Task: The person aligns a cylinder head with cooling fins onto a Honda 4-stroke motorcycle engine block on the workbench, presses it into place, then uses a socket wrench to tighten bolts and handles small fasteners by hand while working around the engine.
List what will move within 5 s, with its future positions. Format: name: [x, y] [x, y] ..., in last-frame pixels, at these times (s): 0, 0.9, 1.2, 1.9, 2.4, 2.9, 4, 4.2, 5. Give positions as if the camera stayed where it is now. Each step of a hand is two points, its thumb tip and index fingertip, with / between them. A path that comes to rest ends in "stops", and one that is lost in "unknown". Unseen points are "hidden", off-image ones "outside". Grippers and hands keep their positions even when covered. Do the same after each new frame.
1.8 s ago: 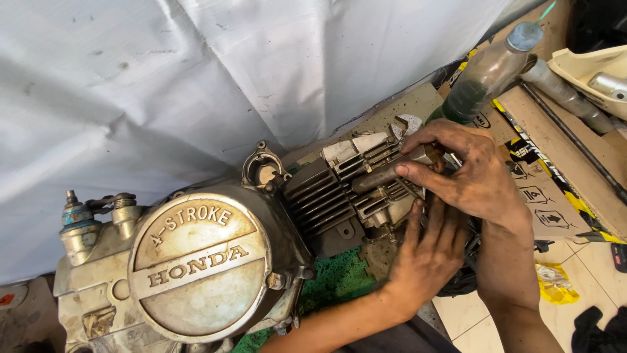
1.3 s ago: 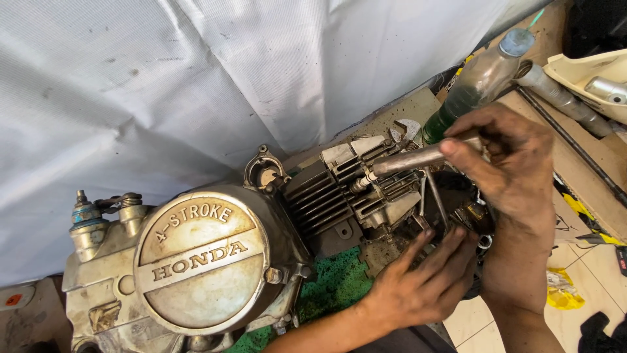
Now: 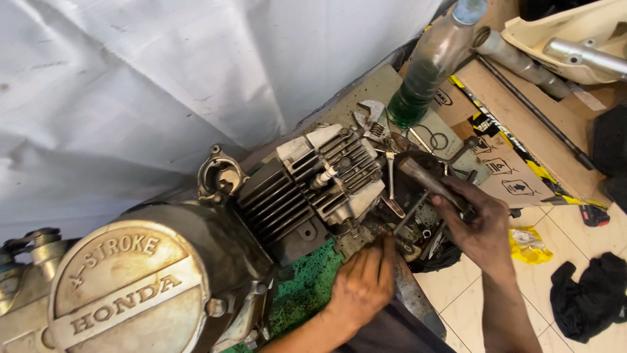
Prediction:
tubular spark plug socket wrench: [431, 183] [418, 172] [417, 174] hidden hidden hidden hidden hidden [415, 177]
white spark plug: [324, 176] [324, 176] [324, 176] [328, 175] [327, 175] [329, 176] [352, 182] [347, 194] [342, 229]
left hand: [387, 251]/[388, 239] [378, 235]/[381, 205] [381, 250]/[388, 232] [341, 225]/[315, 198] [334, 225]/[313, 195] [339, 229]/[315, 195] [327, 207]/[309, 187] [324, 212]/[308, 195] [338, 242]/[329, 224]
right hand: [435, 199]/[443, 180] [423, 185]/[428, 166] [405, 172]/[409, 156] [335, 171]/[336, 161] [339, 165]/[339, 165] [345, 166]/[336, 164] [371, 175]/[372, 167] [372, 189]/[373, 183] [347, 228]/[348, 215]

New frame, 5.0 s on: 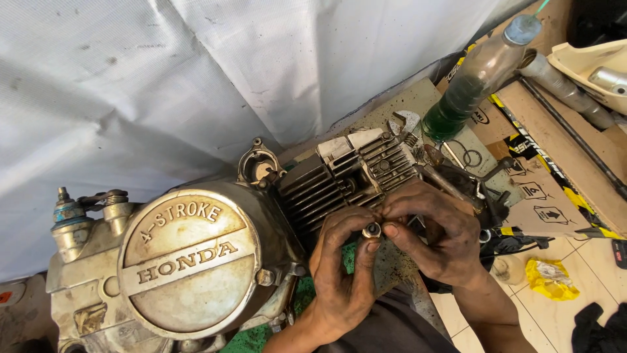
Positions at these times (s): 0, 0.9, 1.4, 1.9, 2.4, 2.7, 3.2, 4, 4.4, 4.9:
white spark plug: [372, 230] [361, 255] [372, 284] [343, 302] [335, 312] [345, 316] hidden hidden hidden hidden
left hand: [376, 239]/[370, 220] [369, 269]/[381, 251] [383, 284]/[368, 285] [352, 305]/[351, 283] [354, 310]/[348, 291] [354, 323]/[357, 309] [342, 324]/[339, 320] [362, 349]/[350, 343] outside outside
right hand: [385, 227]/[389, 214] [383, 262]/[375, 244] [390, 244]/[389, 239] [362, 301]/[358, 287] [362, 316]/[360, 296] [369, 318]/[365, 306] [334, 311]/[332, 304] [336, 328]/[340, 320] [309, 336]/[312, 328] [347, 297]/[341, 297]

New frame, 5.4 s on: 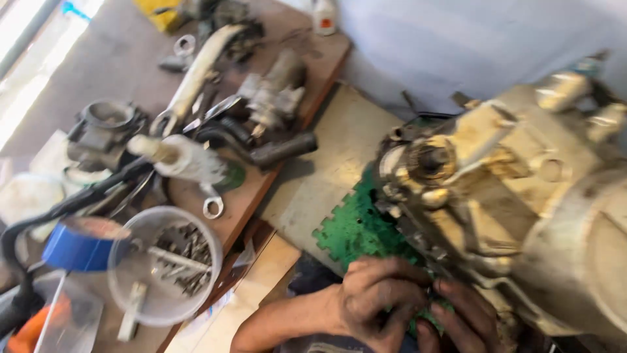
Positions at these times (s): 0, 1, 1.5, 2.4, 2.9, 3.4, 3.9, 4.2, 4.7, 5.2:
white spark plug: hidden [301, 239] [316, 234] [343, 225] [364, 243] [435, 310] [487, 332] [477, 346] outside outside
left hand: [418, 311]/[423, 299] [307, 244]/[291, 228] [310, 229]/[301, 215] [328, 231]/[327, 208] [323, 243]/[320, 231] [386, 298]/[398, 296] [451, 319]/[457, 303] [462, 342]/[470, 320] outside outside

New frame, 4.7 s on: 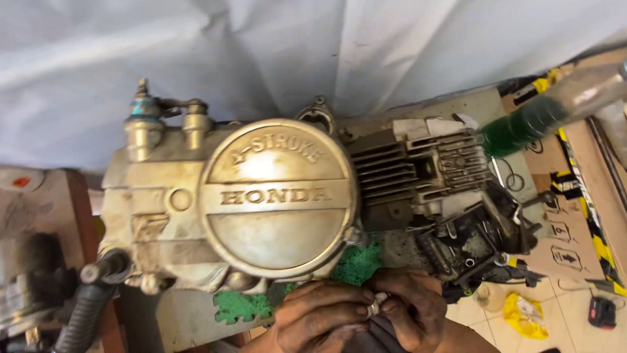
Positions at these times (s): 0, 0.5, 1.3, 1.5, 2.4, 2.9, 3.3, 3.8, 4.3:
tubular spark plug socket wrench: [498, 221] [498, 221] [498, 221] [490, 198] [481, 181] [490, 182] [492, 194] hidden hidden
white spark plug: [376, 304] [387, 288] [399, 269] [401, 272] [400, 264] [399, 257] hidden hidden hidden
black Y-shaped socket wrench: [524, 208] [524, 208] [524, 208] [524, 208] [524, 208] [524, 208] [524, 208] [524, 208] [513, 193]
left hand: [356, 328]/[359, 313] [413, 336]/[424, 317] [401, 282]/[409, 266] [402, 284]/[411, 270] [404, 276]/[411, 263] [402, 269]/[409, 255] [394, 259]/[410, 243] [395, 258]/[410, 245] [399, 265]/[407, 250]
right hand: [389, 295]/[378, 282] [412, 282]/[410, 279] [473, 239]/[467, 200] [478, 228]/[471, 199] [467, 211]/[498, 182] [505, 195]/[507, 188] [488, 210]/[497, 184] [551, 194]/[553, 187] [493, 195]/[511, 196]

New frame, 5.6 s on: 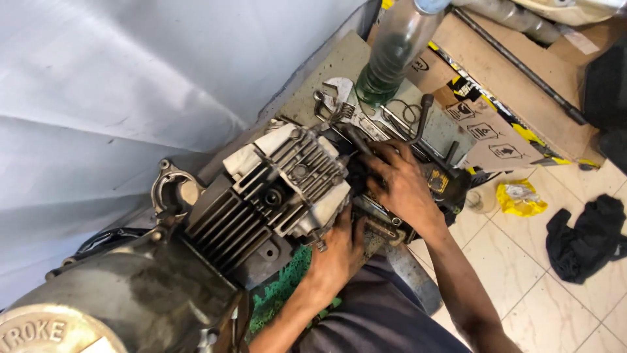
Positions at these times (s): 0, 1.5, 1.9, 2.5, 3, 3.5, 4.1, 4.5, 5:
small dark greasy rag: [361, 167] [400, 153] [407, 152] [393, 150] [397, 151] [392, 151] [389, 177] stops
left hand: [353, 225]/[353, 199] [336, 229]/[351, 202] [351, 220]/[355, 202] [364, 197]/[366, 174] [364, 216]/[371, 187] [358, 260]/[373, 236] [305, 271]/[292, 256] [323, 271]/[313, 250] [350, 261]/[353, 247]
right hand: [371, 183]/[364, 154] [429, 150]/[411, 145] [444, 144]/[432, 132] [401, 147]/[396, 132] [416, 143]/[414, 129] [391, 161]/[389, 157] [318, 262]/[331, 240] [374, 195]/[375, 196] [375, 162]/[367, 150]

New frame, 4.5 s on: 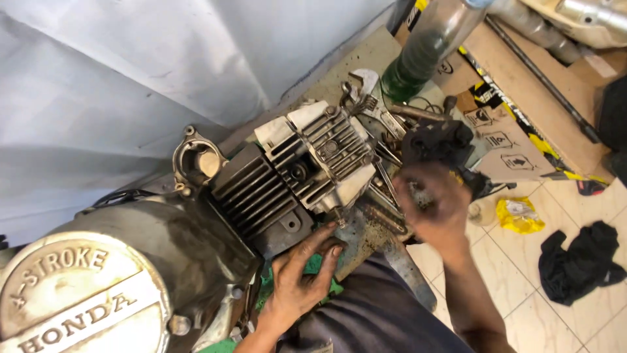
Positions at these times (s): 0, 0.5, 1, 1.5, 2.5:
tubular spark plug socket wrench: [419, 114] [419, 114] [419, 114] [419, 114] [415, 138]
small dark greasy rag: [438, 140] [438, 140] [433, 133] [435, 150] [399, 183]
left hand: [336, 252]/[330, 230] [360, 248]/[364, 236] [353, 236]/[370, 217] [361, 230]/[373, 202] [375, 240]/[374, 228]
right hand: [395, 185]/[397, 186] [397, 156]/[391, 143] [417, 146]/[412, 136] [444, 143]/[433, 138] [430, 151]/[430, 140]

